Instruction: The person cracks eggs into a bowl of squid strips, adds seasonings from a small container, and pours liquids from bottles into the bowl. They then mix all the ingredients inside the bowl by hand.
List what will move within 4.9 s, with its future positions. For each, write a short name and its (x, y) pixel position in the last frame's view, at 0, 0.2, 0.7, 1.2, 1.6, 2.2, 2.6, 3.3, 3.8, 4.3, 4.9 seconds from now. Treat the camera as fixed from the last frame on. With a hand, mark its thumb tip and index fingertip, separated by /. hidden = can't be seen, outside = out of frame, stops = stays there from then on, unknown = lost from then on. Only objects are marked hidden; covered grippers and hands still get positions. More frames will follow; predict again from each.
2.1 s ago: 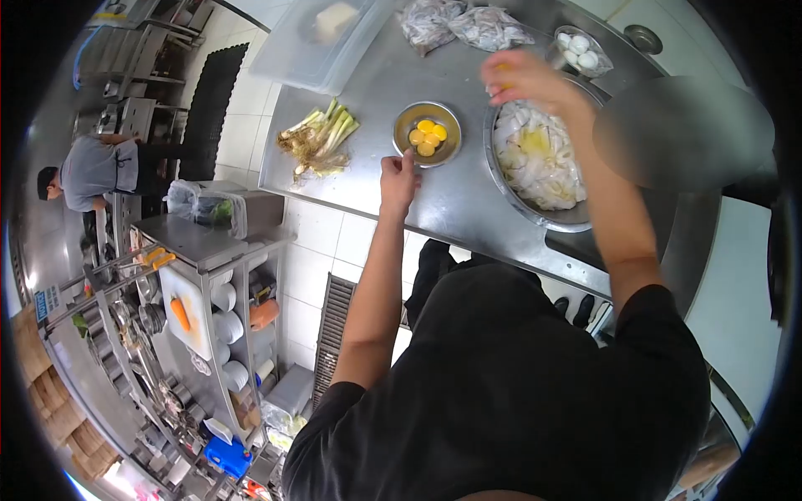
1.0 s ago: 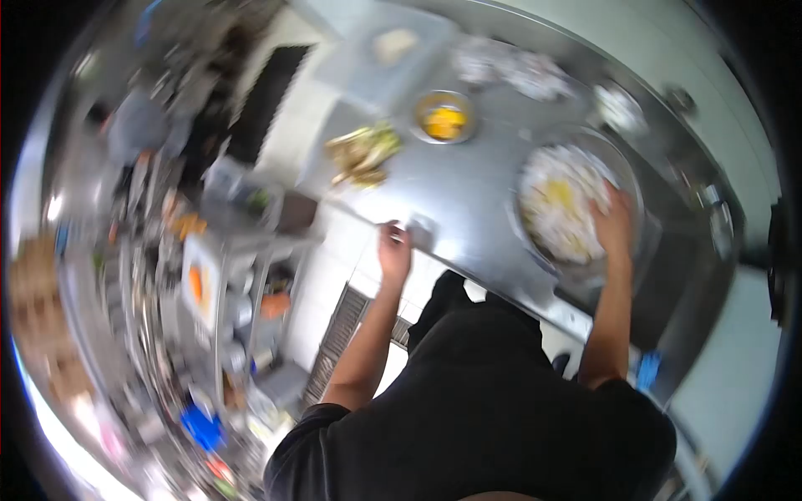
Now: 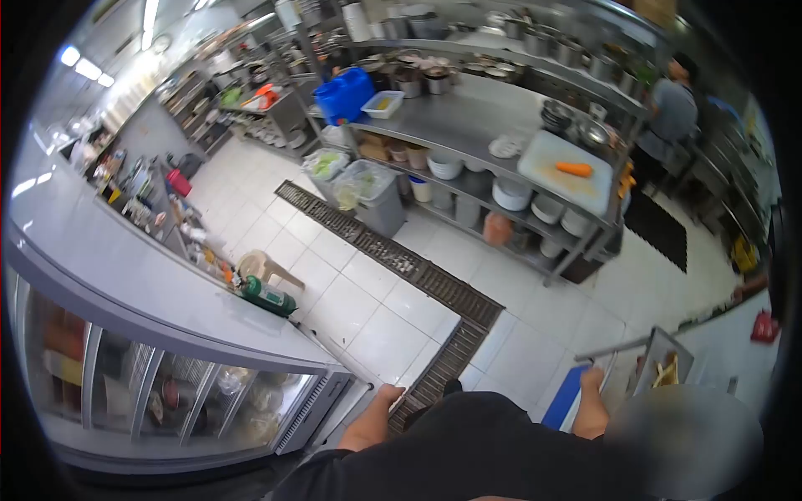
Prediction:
round steel seasoning container: hidden hidden hidden hidden hidden hidden hidden (365, 30) (365, 30) (365, 27) (349, 19)
left hand: (404, 389)/(397, 395) (386, 385)/(381, 377) (339, 302)/(337, 308) (310, 285)/(311, 293) (267, 214)/(268, 220) (254, 160)/(255, 164) (273, 110)/(275, 113) (320, 37)/(323, 37) (371, 27)/(376, 25) (366, 23)/(373, 22) (351, 15)/(356, 16)
right hand: (583, 375)/(589, 371) (558, 402)/(560, 401) (457, 233)/(461, 232) (361, 168)/(362, 167) (348, 177)/(352, 178) (285, 110)/(289, 105) (292, 81)/(296, 77) (317, 47)/(321, 46) (318, 49)/(322, 49) (316, 52)/(321, 52) (305, 57)/(310, 57)

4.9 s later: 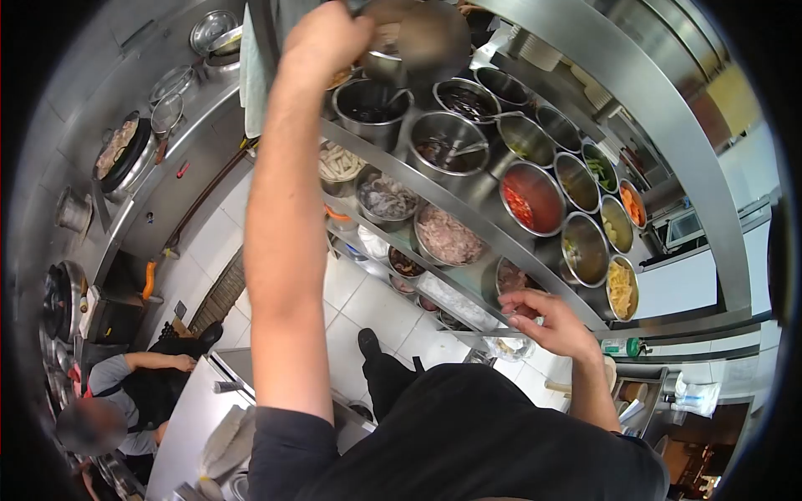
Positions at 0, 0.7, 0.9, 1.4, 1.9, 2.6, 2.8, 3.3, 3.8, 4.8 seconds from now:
round steel seasoning container: (395, 38) (486, 396) (508, 407) (581, 389) (643, 305) (657, 215) (661, 198) (666, 161) (658, 139) (664, 128)
metal spoon: hidden (491, 386) (515, 399) (600, 396) (651, 310) (671, 210) (674, 194) (668, 162) (662, 141) (671, 133)
left hand: (358, 22)/(340, 25) (468, 419)/(459, 430) (494, 424)/(485, 431) (576, 395)/(568, 400) (643, 303)/(637, 303) (656, 208)/(652, 206) (660, 190)/(657, 189) (664, 155)/(662, 154) (656, 134)/(654, 133) (663, 123)/(661, 122)
right hand: (514, 321)/(506, 300) (594, 394)/(586, 380) (592, 410)/(588, 398) (607, 392)/(604, 384) (655, 311)/(654, 310) (675, 215)/(675, 215) (678, 199)/(678, 198) (679, 165)/(679, 164) (665, 145)/(664, 146) (674, 136)/(673, 137)

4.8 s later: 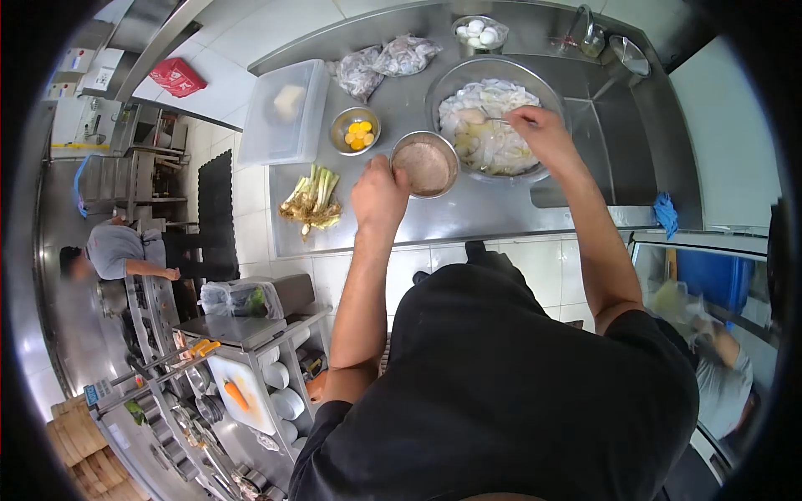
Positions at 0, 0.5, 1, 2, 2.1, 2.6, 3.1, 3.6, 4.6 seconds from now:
round steel seasoning container: (424, 165) (436, 150) (445, 150) (452, 147) (452, 148) (453, 151) (457, 155) (426, 171) (451, 476)
metal spoon: (489, 118) (449, 141) (455, 137) (469, 150) (473, 139) (520, 117) (470, 155) (468, 305) (445, 475)
left hand: (396, 168)/(385, 172) (410, 148)/(399, 148) (416, 151)/(406, 150) (428, 146)/(416, 146) (426, 148)/(415, 148) (428, 151)/(417, 152) (432, 155)/(421, 153) (403, 183)/(393, 184) (462, 482)/(467, 480)
right hand: (512, 120)/(509, 121) (467, 143)/(469, 143) (477, 134)/(471, 139) (482, 146)/(479, 150) (493, 139)/(487, 140) (538, 124)/(538, 124) (478, 157)/(476, 160) (548, 111)/(549, 111) (413, 387)/(402, 379)

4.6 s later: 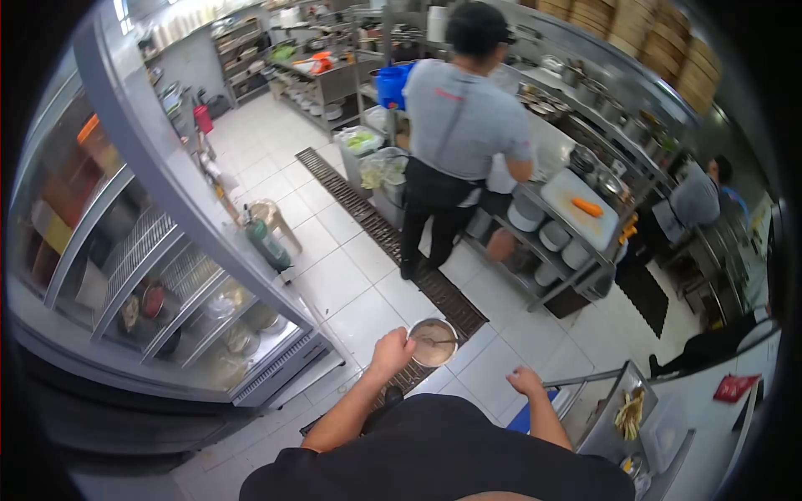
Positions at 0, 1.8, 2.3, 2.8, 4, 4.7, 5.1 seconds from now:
round steel seasoning container: (432, 342) (300, 94) (311, 73) (356, 35) (444, 36) hidden hidden
metal spoon: (441, 341) (306, 91) (316, 73) (358, 35) hidden hidden hidden
left hand: (411, 341)/(403, 344) (290, 94)/(287, 97) (304, 73)/(301, 75) (352, 33)/(350, 35) (442, 34)/(449, 32) (404, 22)/(408, 22) (344, 103)/(348, 106)
right hand: (508, 376)/(516, 371) (364, 163)/(366, 166) (354, 110)/(354, 114) (345, 134)/(343, 138) (326, 101)/(325, 104) (304, 122)/(302, 125) (286, 137)/(285, 140)

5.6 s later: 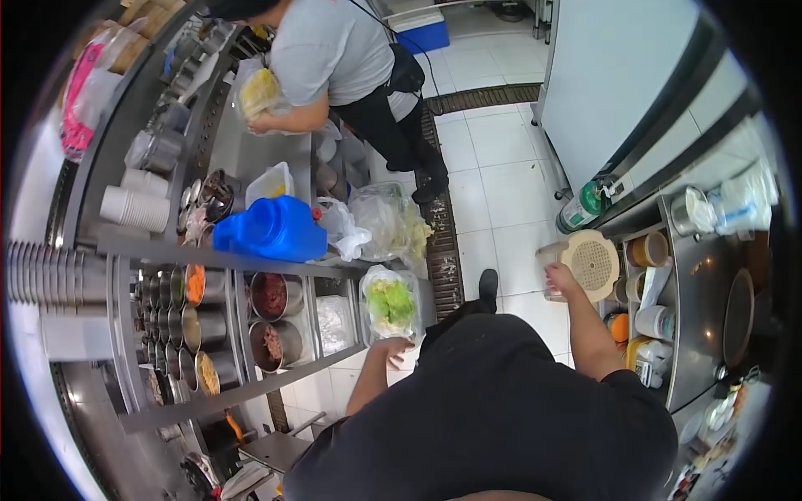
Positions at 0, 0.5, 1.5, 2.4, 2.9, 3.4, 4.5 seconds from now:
large bottle of dark liquid: hidden hidden hidden hidden hidden (369, 85) outside
yellow bottle cap: hidden hidden hidden hidden hidden (353, 96) outside
left hand: (411, 344)/(412, 344) (455, 191)/(450, 198) (457, 89)/(458, 100) (367, 77)/(369, 89) (349, 93)/(349, 101) (365, 85)/(367, 88) outside
right hand: (545, 269)/(545, 272) (576, 269)/(576, 276) (519, 59)/(521, 62) (418, 10)/(420, 13) (432, 14)/(436, 15) (412, 16)/(416, 18) outside

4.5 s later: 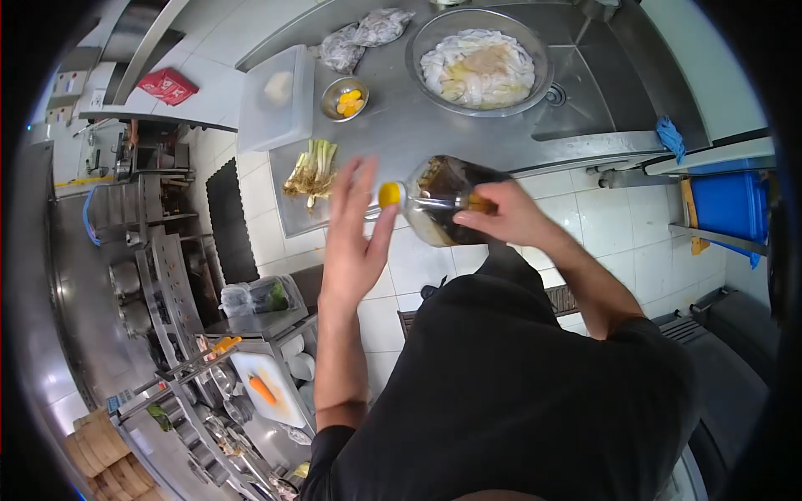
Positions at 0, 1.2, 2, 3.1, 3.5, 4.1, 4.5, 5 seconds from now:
large bottle of dark liquid: (456, 200) (578, 143) (600, 79) (565, 98) (527, 119) (354, 339) (347, 371) (353, 363)
yellow bottle cap: (390, 195) (494, 103) (398, 308) (392, 245) (389, 196) (324, 367) (341, 404) (345, 395)
left hand: (393, 212)/(388, 181) (511, 108)/(499, 100) (403, 303)/(395, 308) (409, 321)/(412, 326) (393, 210)/(396, 202) (325, 363)/(325, 370) (345, 405)/(334, 401) (346, 392)/(343, 395)
right hand: (458, 220)/(485, 215) (578, 142)/(601, 144) (565, 53)/(598, 63) (538, 67)/(568, 77) (549, 84)/(572, 125) (354, 340)/(371, 332) (343, 371)/(349, 364) (349, 363)/(355, 356)

